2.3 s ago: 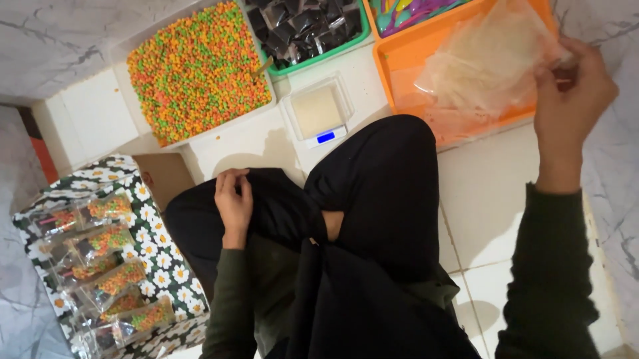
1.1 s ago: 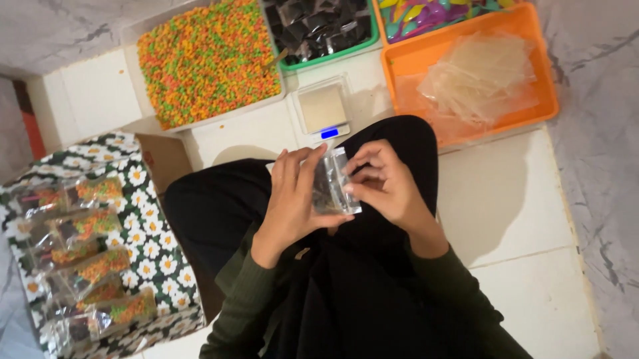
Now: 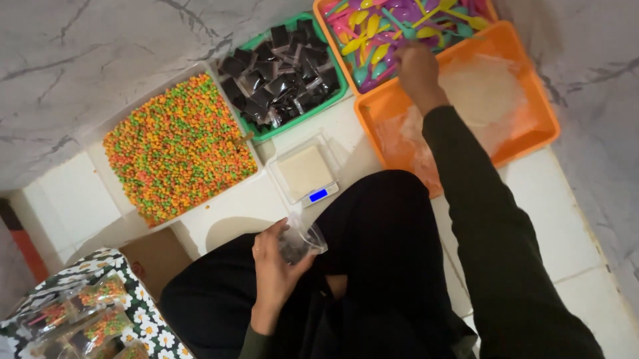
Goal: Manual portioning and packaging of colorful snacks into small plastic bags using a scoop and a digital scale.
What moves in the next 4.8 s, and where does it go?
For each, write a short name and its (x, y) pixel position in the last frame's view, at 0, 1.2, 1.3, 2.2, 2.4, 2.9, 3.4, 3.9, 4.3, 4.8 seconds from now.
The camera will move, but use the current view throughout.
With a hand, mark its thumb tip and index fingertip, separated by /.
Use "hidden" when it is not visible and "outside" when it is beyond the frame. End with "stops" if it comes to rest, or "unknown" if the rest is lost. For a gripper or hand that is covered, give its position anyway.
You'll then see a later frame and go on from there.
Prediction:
clear plastic zip pouch: (300, 241) (277, 288) (271, 296) (144, 272) (127, 241) (161, 176) (133, 192) (122, 197) (146, 186) (150, 183)
small purple plastic spoon: hidden (277, 289) (267, 296) (147, 281) (134, 256) (165, 183) (135, 198) (122, 201) (142, 190) (145, 187)
metal spoon: (243, 140) (243, 140) (243, 140) (233, 141) (225, 145) (176, 146) (155, 142) (202, 157) (166, 145) (90, 195)
left hand: (313, 256)/(285, 221) (302, 301)/(266, 268) (299, 308)/(260, 273) (173, 273)/(113, 258) (159, 243)/(95, 233) (186, 185)/(141, 171) (157, 196)/(112, 192) (148, 199)/(97, 195) (167, 193)/(123, 186) (169, 190)/(127, 183)
right hand: (398, 61)/(396, 55) (284, 290)/(279, 286) (272, 296)/(267, 290) (248, 121)/(245, 125) (248, 122)/(243, 125) (203, 111)/(198, 116) (184, 116)/(182, 117) (225, 140)/(219, 140) (195, 115)/(189, 119) (123, 175)/(120, 174)

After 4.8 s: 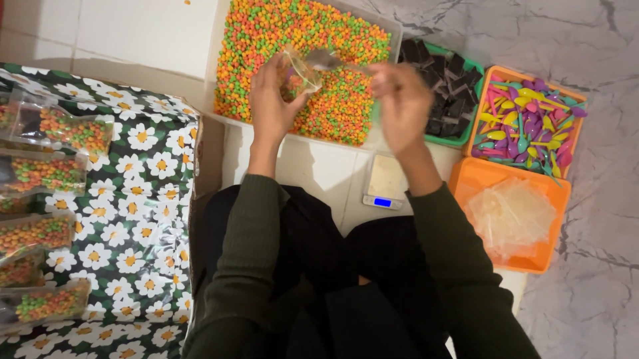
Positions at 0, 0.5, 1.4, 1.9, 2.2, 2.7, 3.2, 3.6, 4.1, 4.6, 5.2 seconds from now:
clear plastic zip pouch: (299, 75) (293, 70) (308, 78) (292, 70) (289, 69) (290, 73) (299, 76) (302, 72) (331, 78) (338, 89) (379, 101)
metal spoon: (349, 66) (332, 103) (346, 67) (378, 109) (332, 109) (357, 72) (323, 68) (370, 103) (348, 101) stops
left hand: (305, 96)/(279, 56) (305, 93)/(278, 51) (307, 100)/(294, 64) (299, 92)/(277, 52) (294, 92)/(274, 52) (296, 94)/(277, 55) (303, 95)/(283, 61) (315, 92)/(286, 53) (350, 98)/(316, 53) (316, 76)/(319, 75) (318, 99)/(308, 69)
right hand: (378, 73)/(370, 68) (354, 104)/(347, 99) (375, 61)/(364, 59) (407, 99)/(395, 100) (351, 107)/(344, 102) (398, 70)/(389, 69) (342, 74)/(333, 67) (404, 100)/(394, 98) (352, 94)/(353, 84) (367, 80)/(367, 76) (425, 99)/(425, 92)

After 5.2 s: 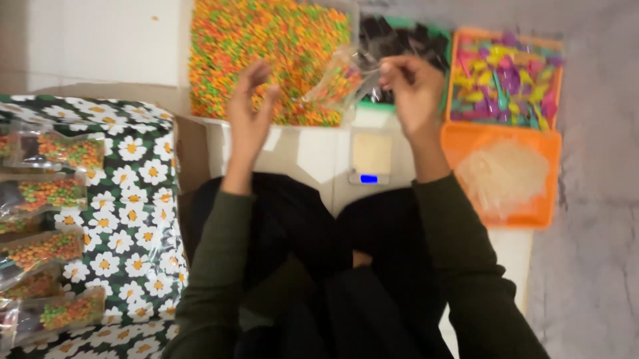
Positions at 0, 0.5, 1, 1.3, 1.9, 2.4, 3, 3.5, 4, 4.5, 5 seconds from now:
clear plastic zip pouch: (340, 81) (382, 141) (382, 141) (382, 141) (382, 141) (379, 144) (344, 135) (282, 129) (279, 130) (279, 129) (338, 132)
small purple plastic spoon: hidden (392, 135) (392, 135) (392, 135) (392, 135) (390, 138) (344, 143) hidden hidden hidden hidden
left hand: (277, 89)/(262, 61) (259, 145)/(263, 135) (255, 143)/(260, 135) (257, 146)/(260, 138) (253, 147)/(258, 139) (257, 145)/(266, 138) (351, 152)/(340, 106) (299, 131)/(271, 108) (297, 126)/(269, 120) (298, 124)/(269, 111) (353, 150)/(340, 106)
right hand: (387, 71)/(386, 64) (415, 139)/(414, 138) (425, 141)/(422, 137) (438, 145)/(434, 140) (423, 141)/(422, 134) (404, 141)/(405, 139) (383, 143)/(388, 130) (394, 152)/(395, 142) (406, 155)/(405, 148) (408, 157)/(409, 150) (375, 142)/(383, 124)

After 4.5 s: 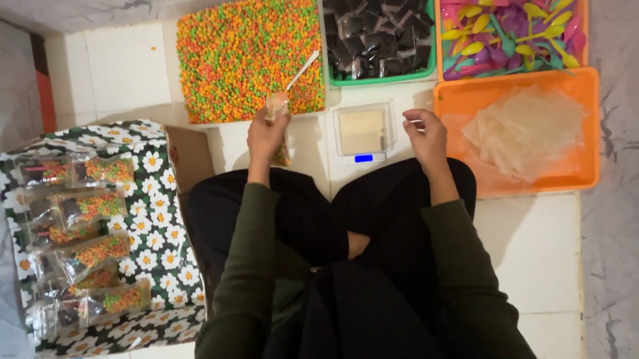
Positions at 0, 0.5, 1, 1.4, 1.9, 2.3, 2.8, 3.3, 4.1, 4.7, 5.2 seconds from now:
clear plastic zip pouch: (279, 125) (318, 114) (376, 112) (370, 119) (370, 119) (370, 120) (346, 116) (328, 117) (332, 147) (339, 216) (339, 218)
small purple plastic spoon: hidden hidden (388, 102) (382, 111) (382, 111) (383, 110) hidden hidden (330, 144) (335, 208) (337, 214)
dark chocolate sachet: hidden hidden hidden hidden hidden hidden hidden hidden (358, 129) (350, 190) (351, 193)
left hand: (289, 116)/(267, 111) (338, 129)/(308, 90) (338, 132)/(327, 102) (280, 158)/(270, 139) (275, 153)/(271, 138) (284, 152)/(281, 136) (364, 133)/(330, 87) (339, 133)/(314, 90) (349, 162)/(315, 112) (326, 192)/(329, 186) (325, 202)/(326, 203)
right hand: (406, 124)/(405, 116) (349, 116)/(353, 96) (410, 108)/(409, 106) (397, 122)/(415, 102) (409, 110)/(423, 98) (398, 117)/(399, 107) (367, 115)/(362, 111) (381, 24)/(380, 8) (357, 137)/(367, 127) (356, 190)/(358, 186) (358, 193)/(359, 187)

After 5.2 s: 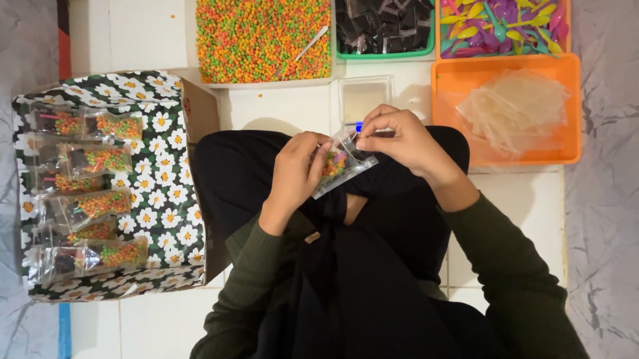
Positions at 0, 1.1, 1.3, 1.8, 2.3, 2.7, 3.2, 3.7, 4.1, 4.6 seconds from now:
clear plastic zip pouch: (340, 163) (344, 167) (348, 168) (338, 161) (337, 171) (343, 179) (340, 183) (338, 184) (319, 191) (289, 200)
small purple plastic spoon: (339, 157) (340, 160) (345, 165) (334, 152) (333, 160) (342, 169) (340, 176) (337, 171) (336, 168) (334, 164)
dark chocolate sachet: (352, 146) (346, 153) (349, 158) (341, 152) (340, 157) (351, 165) (346, 173) (348, 168) (350, 164) (352, 160)
left hand: (329, 144)/(329, 146) (334, 148)/(333, 150) (340, 152)/(337, 153) (325, 141)/(324, 141) (336, 141)/(339, 138) (344, 160)/(343, 154) (344, 169)/(343, 163) (343, 168)/(340, 165) (332, 170)/(328, 167) (335, 203)/(332, 173)
right hand: (359, 145)/(360, 140) (355, 165)/(356, 161) (348, 171)/(350, 168) (355, 155)/(353, 148) (351, 153)/(360, 127) (350, 157)/(349, 153) (346, 165)/(344, 160) (345, 165)/(345, 163) (336, 169)/(336, 164) (372, 143)/(367, 135)

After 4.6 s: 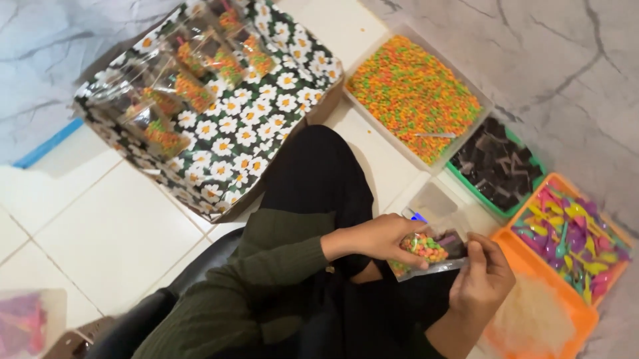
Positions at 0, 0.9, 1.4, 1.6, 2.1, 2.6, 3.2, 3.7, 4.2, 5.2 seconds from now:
clear plastic zip pouch: (429, 250) (179, 115) (172, 114) hidden hidden hidden hidden (452, 274) stops
dark chocolate sachet: (452, 246) (172, 107) (160, 105) hidden hidden hidden hidden hidden hidden hidden
clear plastic zip pouch: hidden hidden hidden hidden hidden hidden (538, 313) (540, 340) (537, 352) (515, 351)
left hand: (421, 268)/(427, 240) (195, 129)/(175, 123) (195, 122)/(167, 112) (275, 112)/(272, 98) (395, 171)/(400, 164) (396, 166)/(396, 164) (513, 263)/(526, 253) (543, 308)/(536, 316) (549, 314)/(574, 310) (540, 321)/(550, 335)
right hand: (474, 248)/(476, 238) (502, 269)/(499, 266) (492, 274)/(493, 269) (516, 312)/(518, 308) (523, 319)/(535, 319) (577, 311)/(586, 300) (562, 326)/(562, 321) (566, 343)/(586, 333) (565, 345)/(574, 335) (537, 329)/(537, 326)

